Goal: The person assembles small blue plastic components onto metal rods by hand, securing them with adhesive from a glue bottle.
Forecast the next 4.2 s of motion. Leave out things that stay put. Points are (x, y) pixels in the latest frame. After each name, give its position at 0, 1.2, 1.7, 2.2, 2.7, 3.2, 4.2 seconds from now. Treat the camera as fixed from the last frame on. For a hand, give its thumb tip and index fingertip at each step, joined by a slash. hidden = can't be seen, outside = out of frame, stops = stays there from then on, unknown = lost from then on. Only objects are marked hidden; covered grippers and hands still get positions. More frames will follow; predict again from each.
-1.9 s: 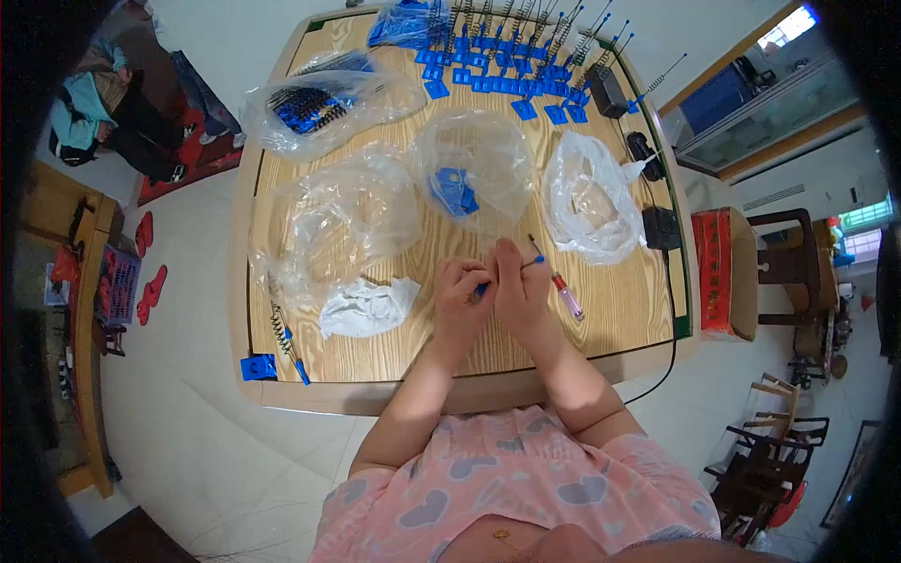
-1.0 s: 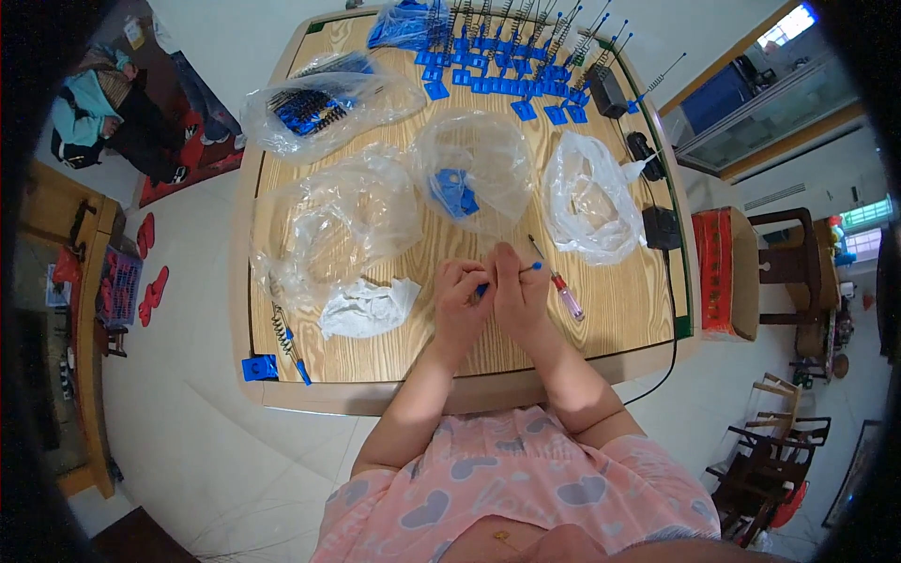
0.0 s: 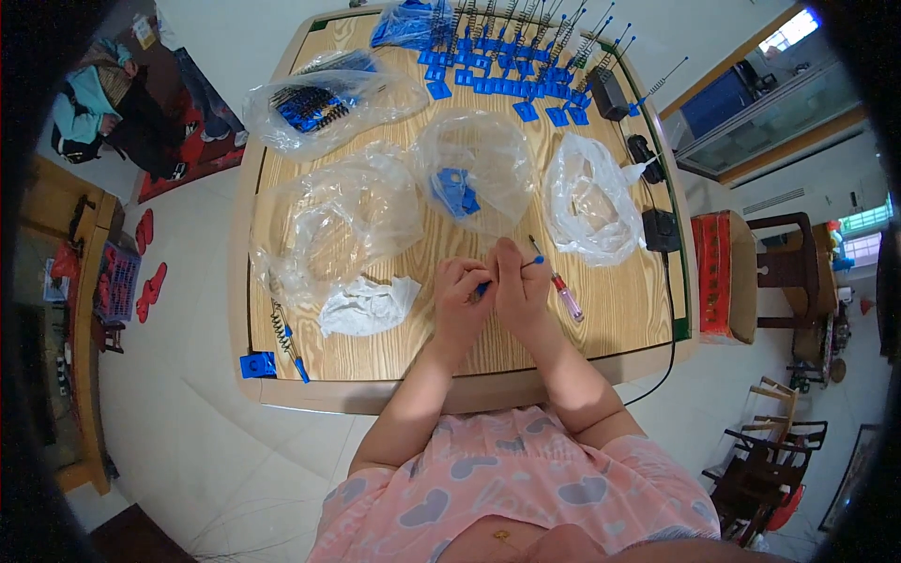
spring antenna with blue square base: (508, 274) (507, 273) (505, 268) (504, 270) (503, 272) (502, 275) (517, 258)

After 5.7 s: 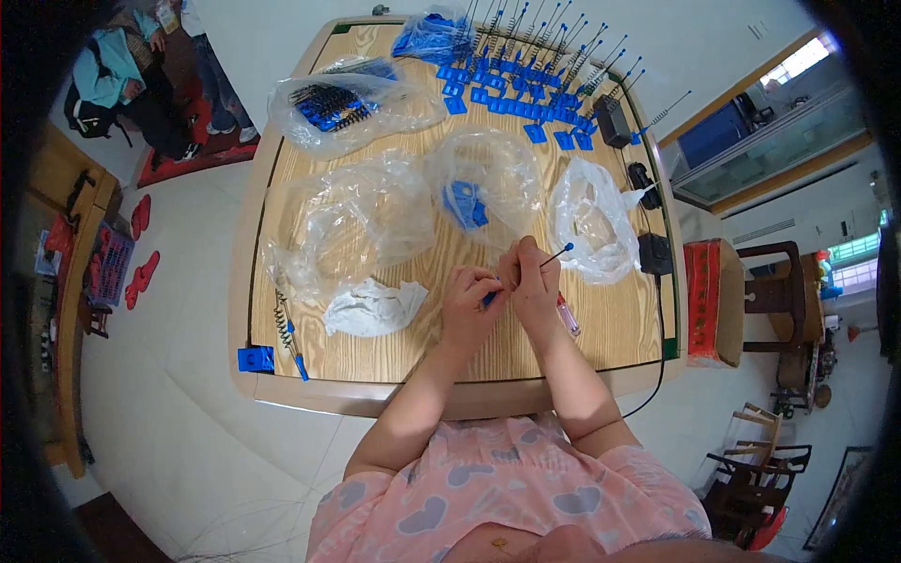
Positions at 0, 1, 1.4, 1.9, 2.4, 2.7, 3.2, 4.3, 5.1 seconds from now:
spring antenna with blue square base: (527, 273) (527, 275) (525, 276) (525, 278) (529, 274) (530, 276) (528, 275) (591, 201) (542, 149)
left hand: (504, 294)/(498, 288) (500, 295)/(496, 288) (499, 295)/(496, 288) (499, 295)/(497, 288) (504, 293)/(498, 287) (505, 293)/(499, 287) (505, 294)/(500, 287) (546, 246)/(542, 232) (514, 210)/(510, 203)
right hand: (524, 240)/(523, 273) (526, 241)/(518, 275) (525, 243)/(517, 276) (523, 245)/(515, 278) (527, 243)/(521, 276) (528, 243)/(523, 275) (524, 241)/(523, 273) (630, 155)/(608, 155) (551, 173)/(534, 156)

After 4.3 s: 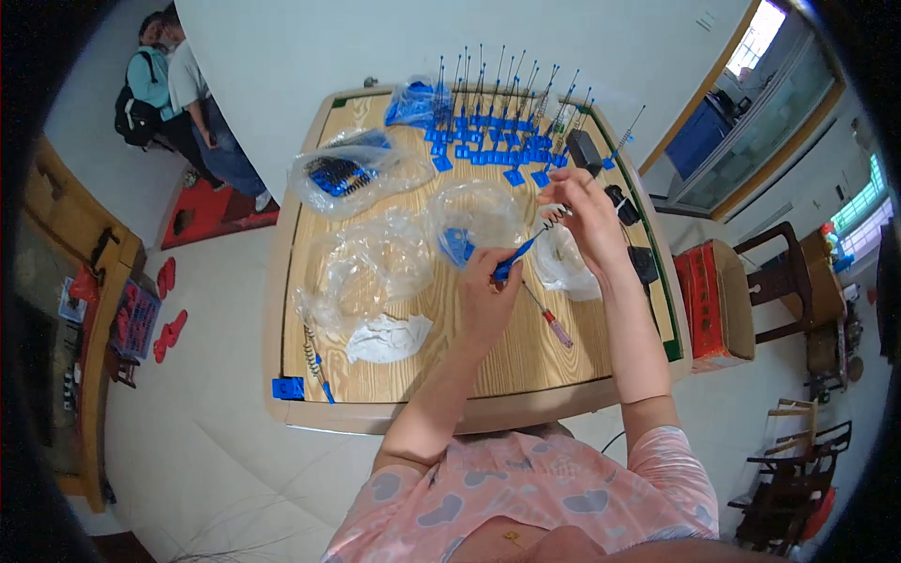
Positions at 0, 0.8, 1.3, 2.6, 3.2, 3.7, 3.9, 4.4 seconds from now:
spring antenna with blue square base: (548, 224) (500, 190) (512, 192) (520, 194) (510, 206) (505, 210) (501, 215) (505, 219)
left hand: (520, 268)/(515, 257) (487, 243)/(483, 237) (502, 253)/(504, 245) (497, 260)/(493, 257) (494, 269)/(493, 261) (492, 272)/(491, 265) (490, 275)/(489, 268) (488, 277)/(485, 272)
right hand: (569, 178)/(554, 183) (506, 207)/(493, 197) (515, 230)/(502, 227) (517, 211)/(508, 211) (507, 250)/(501, 249) (502, 255)/(498, 254) (502, 253)/(499, 251) (513, 220)/(511, 219)

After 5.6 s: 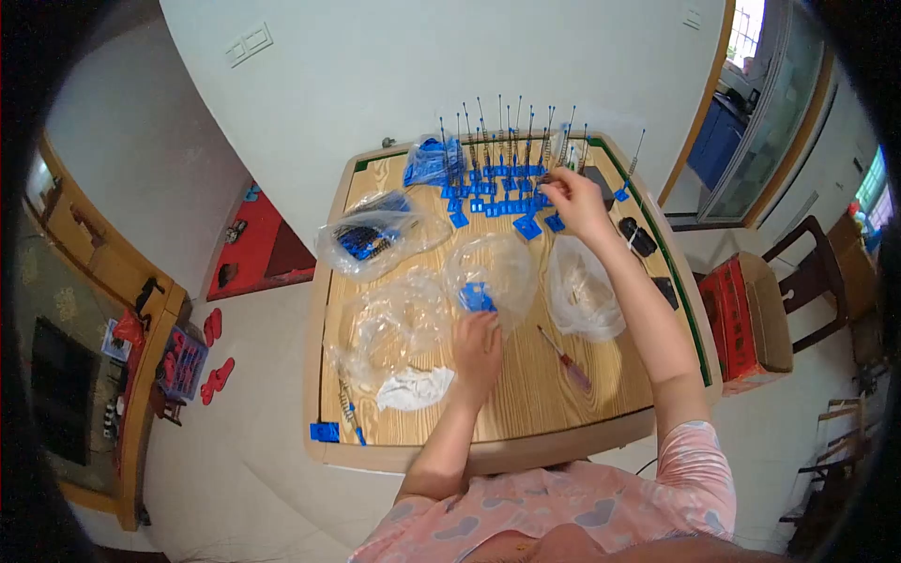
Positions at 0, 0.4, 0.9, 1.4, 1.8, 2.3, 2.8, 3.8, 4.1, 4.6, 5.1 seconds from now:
spring antenna with blue square base: (539, 180) (508, 193) stops
left hand: (495, 331)/(490, 315) (506, 343)/(504, 331) (511, 352)/(508, 347) (533, 345)/(535, 350) (541, 350)/(542, 342) (530, 354)/(527, 372) (529, 349)/(532, 350) (540, 353)/(532, 337) stops
right hand: (541, 191)/(543, 183) (509, 196)/(514, 193) (525, 258)/(529, 257) (544, 347)/(547, 332) (544, 350)/(553, 347) (546, 354)/(556, 361) (557, 343)/(553, 331) (555, 344)/(550, 332) (555, 341)/(551, 331) (587, 300)/(581, 293) (574, 187)/(569, 181)

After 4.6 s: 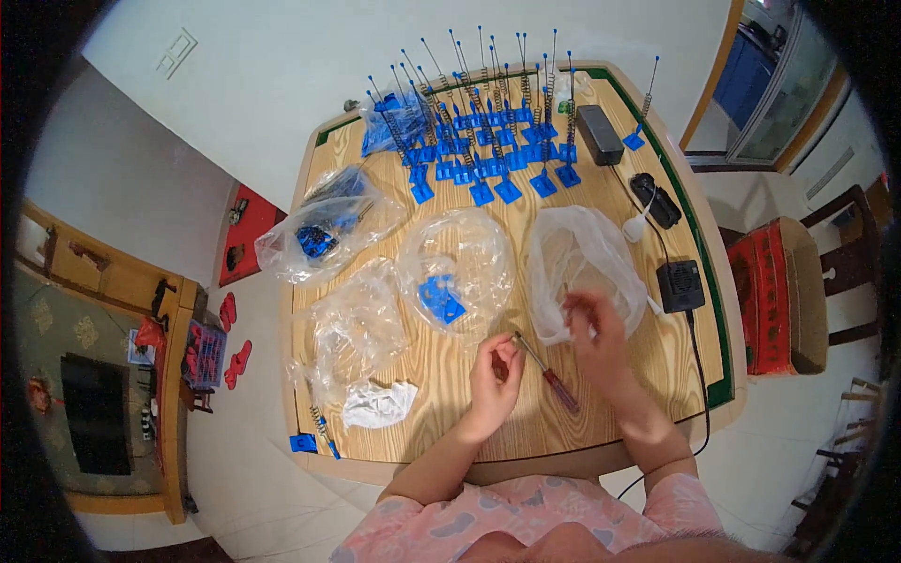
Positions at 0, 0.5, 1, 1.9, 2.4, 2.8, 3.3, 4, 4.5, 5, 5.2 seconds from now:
spring antenna with blue square base: hidden hidden (537, 121) (516, 189) (432, 244) (430, 242) (439, 243) (440, 241) (447, 239) (596, 143) (591, 145)
left hand: (518, 354)/(507, 337) (516, 357)/(506, 341) (516, 358)/(508, 342) (491, 345)/(480, 311) (446, 321)/(452, 303) (442, 323)/(456, 309) (455, 323)/(455, 307) (456, 324)/(428, 312) (450, 324)/(453, 304) (472, 328)/(463, 314) (464, 328)/(455, 335)
right hand: (578, 306)/(571, 297) (566, 138)/(560, 130) (532, 122)/(535, 115) (510, 172)/(509, 178) (421, 242)/(433, 249) (416, 239)/(432, 248) (429, 241)/(437, 247) (434, 260)/(434, 262) (444, 253)/(445, 256) (595, 141)/(604, 139) (584, 148)/(596, 147)

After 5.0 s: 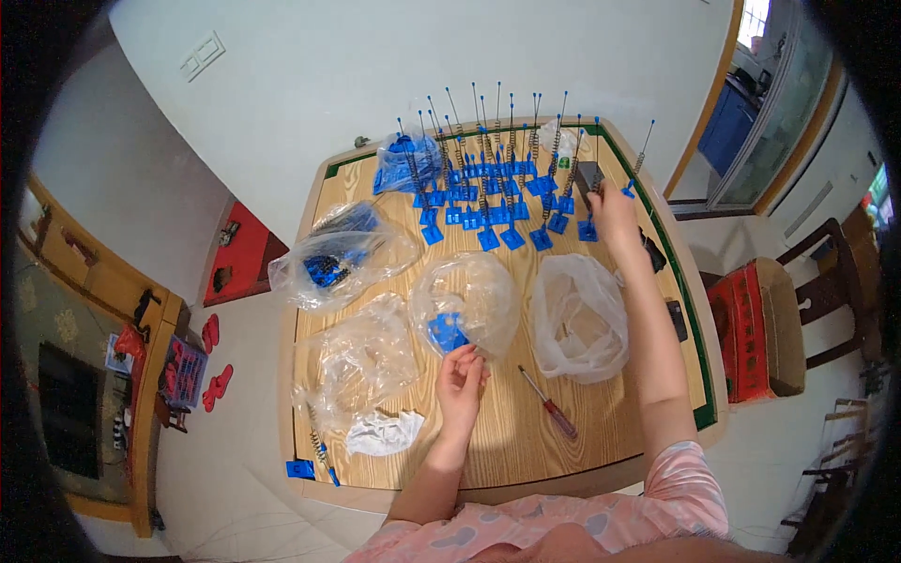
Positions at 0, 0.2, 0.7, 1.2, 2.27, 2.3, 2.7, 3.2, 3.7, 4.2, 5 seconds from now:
spring antenna with blue square base: (594, 196) (588, 197) (585, 200) (566, 193) stops
clear bag full of blue bases: (408, 165) (408, 165) (408, 165) (408, 165) (408, 165) (408, 165) (408, 165) (408, 164) (391, 166) (384, 172) (389, 175)
small bunch of blue square bases: hidden hidden hidden hidden hidden hidden hidden hidden (351, 188) (334, 201) hidden
left hand: (477, 361)/(469, 348) (470, 361)/(462, 367) (473, 363)/(472, 383) (472, 361)/(481, 386) (448, 352)/(445, 338) (444, 353)/(442, 340) (356, 300)/(353, 286) (397, 182)/(401, 168) (362, 189)/(362, 184) (374, 181)/(373, 177) (339, 204)/(332, 202)
right hand: (593, 194)/(601, 192) (581, 200)/(592, 198) (581, 209)/(593, 198) (583, 219)/(588, 219) (486, 340)/(473, 323) (494, 337)/(483, 321) (492, 373)/(481, 356) (487, 409)/(478, 393) (485, 415)/(475, 396) stops

